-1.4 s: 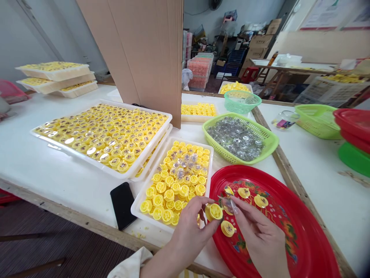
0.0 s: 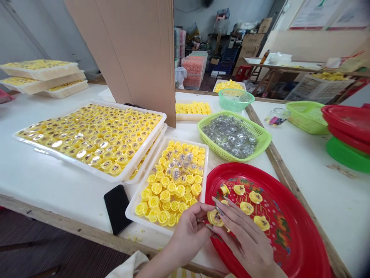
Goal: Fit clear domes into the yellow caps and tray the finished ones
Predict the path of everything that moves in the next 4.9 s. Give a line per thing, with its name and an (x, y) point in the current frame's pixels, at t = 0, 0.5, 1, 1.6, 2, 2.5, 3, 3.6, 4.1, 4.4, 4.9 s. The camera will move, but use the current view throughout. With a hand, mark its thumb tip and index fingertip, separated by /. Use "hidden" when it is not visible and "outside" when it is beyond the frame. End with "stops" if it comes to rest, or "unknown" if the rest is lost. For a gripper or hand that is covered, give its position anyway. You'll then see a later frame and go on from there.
yellow plastic cap: (216, 218) (214, 222) (218, 225) (220, 224) (217, 223) (212, 211) (215, 224) (218, 229) (217, 230) (217, 228) (217, 226)
clear dome with printed picture: (217, 217) (215, 222) (218, 226) (221, 224) (221, 223) (220, 223) (219, 223) (222, 232) (221, 232) (220, 231) (216, 222)
left hand: (224, 232)/(216, 213) (217, 219)/(215, 216) (217, 217)/(220, 221) (215, 221)/(223, 221) (217, 231)/(226, 218) (204, 209)/(214, 200) (209, 201)/(216, 211) (235, 246)/(239, 227) (232, 230)/(241, 214) (227, 234)/(216, 197) (207, 206)/(222, 226)
right hand: (222, 225)/(217, 217) (217, 230)/(213, 210) (217, 230)/(213, 216) (221, 232)/(217, 208) (224, 230)/(221, 210) (219, 220)/(214, 203) (225, 230)/(218, 218) (230, 240)/(224, 215) (226, 243)/(229, 210) (237, 233)/(225, 207) (235, 234)/(226, 204)

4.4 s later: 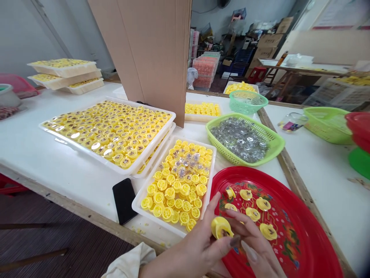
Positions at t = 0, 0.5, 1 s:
clear dome with printed picture: (224, 232) (221, 223) (218, 222)
left hand: (232, 235)/(222, 198) (213, 206)/(226, 228) (213, 209)/(219, 208)
right hand: (241, 237)/(230, 210) (240, 237)/(232, 206) (222, 232)/(215, 212)

